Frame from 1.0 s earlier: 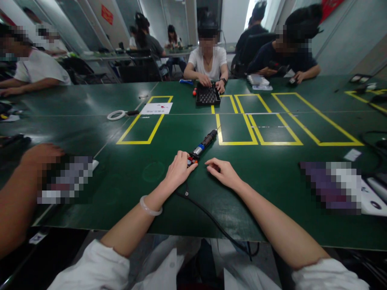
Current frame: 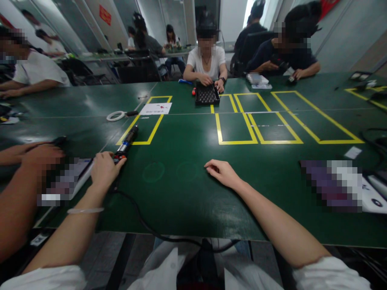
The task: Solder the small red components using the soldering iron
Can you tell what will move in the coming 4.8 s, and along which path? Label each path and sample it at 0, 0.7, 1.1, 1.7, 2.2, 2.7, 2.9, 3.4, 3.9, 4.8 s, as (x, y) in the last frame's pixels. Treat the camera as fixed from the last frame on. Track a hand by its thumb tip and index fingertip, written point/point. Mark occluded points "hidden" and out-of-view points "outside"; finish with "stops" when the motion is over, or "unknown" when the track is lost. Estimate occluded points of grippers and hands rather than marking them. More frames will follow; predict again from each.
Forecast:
black and blue corded soldering tool: (126, 143) (125, 145) (125, 145) (125, 145) (125, 145) (125, 145) (125, 145) (125, 145) (137, 146) (156, 148)
small red component: hidden (157, 151) (202, 170) stops
left hand: (126, 158)/(113, 155) (157, 153)/(156, 152) (203, 170)/(206, 162) (203, 171)/(203, 169) (204, 172)/(205, 169) (203, 170)/(202, 168) (203, 172)/(203, 168) (150, 155)/(145, 145) unknown

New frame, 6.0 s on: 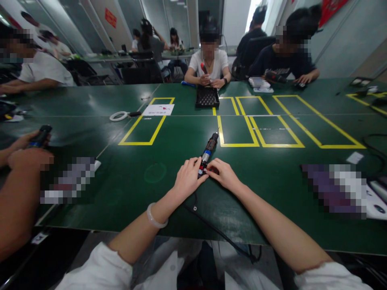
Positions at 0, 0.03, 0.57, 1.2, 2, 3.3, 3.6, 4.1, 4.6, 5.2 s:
black and blue corded soldering tool: (207, 154) (207, 154) (207, 152) (157, 140) (133, 143) stops
left hand: (207, 175)/(204, 160) (207, 175)/(204, 159) (205, 170)/(202, 154) (158, 153)/(152, 144) (134, 158)/(129, 154) (206, 176)/(206, 169) (205, 174)/(206, 171) (207, 173)/(207, 171) (204, 170)/(204, 166) (132, 160)/(124, 158)

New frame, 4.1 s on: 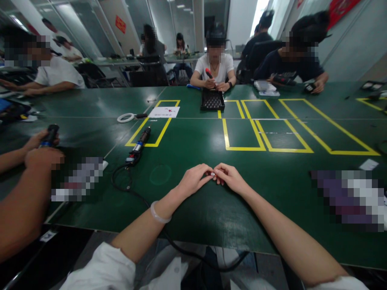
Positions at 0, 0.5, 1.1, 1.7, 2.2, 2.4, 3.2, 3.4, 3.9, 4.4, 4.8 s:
black and blue corded soldering tool: (139, 146) (139, 146) (139, 145) (146, 148) (192, 155) (208, 159) (213, 160) (213, 160) (213, 157) (182, 146) (150, 143)
left hand: (213, 177)/(213, 175) (210, 173)/(210, 170) (138, 161)/(130, 159) (149, 164)/(143, 159) (189, 176)/(185, 168) (203, 180)/(200, 170) (207, 182)/(206, 168) (209, 181)/(208, 164) (210, 174)/(209, 159) (180, 159)/(176, 148) (149, 154)/(143, 146)

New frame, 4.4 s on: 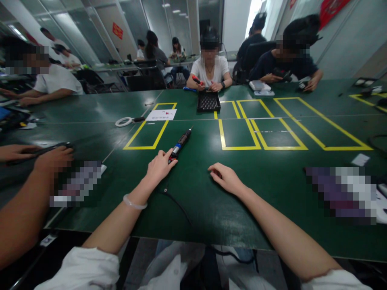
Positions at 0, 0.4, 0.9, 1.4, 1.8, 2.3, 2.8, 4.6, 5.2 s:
black and blue corded soldering tool: (178, 147) (147, 146) (141, 146) (140, 146) (140, 146) (140, 146) (140, 146) hidden (164, 150)
small red component: hidden hidden hidden (176, 156) (206, 173) stops
left hand: (177, 160)/(173, 150) (147, 156)/(141, 149) (141, 157)/(135, 154) (176, 157)/(177, 156) (206, 174)/(210, 164) (206, 176)/(206, 173) (207, 176)/(208, 172) unknown

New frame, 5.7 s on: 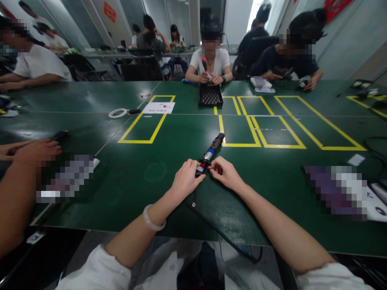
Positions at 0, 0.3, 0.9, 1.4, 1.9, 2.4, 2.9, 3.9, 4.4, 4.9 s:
black and blue corded soldering tool: (209, 155) (212, 155) (214, 154) (203, 150) (152, 141) (146, 141) (138, 141) stops
small red component: (209, 168) (209, 169) (204, 170) (192, 164) (185, 159) (177, 153) (169, 148) (207, 171) stops
left hand: (203, 175)/(200, 169) (206, 177)/(204, 170) (209, 171)/(206, 162) (198, 166)/(195, 156) (149, 152)/(144, 146) unknown

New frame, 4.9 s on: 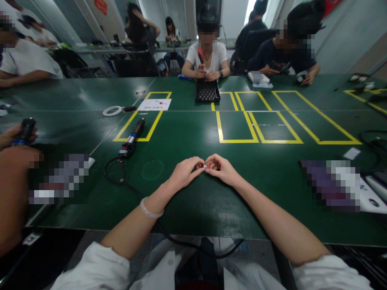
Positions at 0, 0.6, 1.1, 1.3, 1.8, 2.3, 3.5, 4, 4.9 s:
black and blue corded soldering tool: (132, 139) (132, 139) (132, 139) (136, 140) (180, 150) (206, 154) (197, 145) (149, 136) (132, 134)
small red component: (205, 166) (206, 165) (206, 165) (205, 166) (203, 166) (204, 168) (187, 161) hidden hidden
left hand: (205, 169)/(205, 167) (161, 147)/(157, 141) (136, 153)/(127, 151) (140, 155)/(132, 152) (179, 171)/(173, 166) (201, 176)/(197, 170) (193, 161)/(188, 156) (149, 149)/(141, 146) (132, 144)/(127, 145)

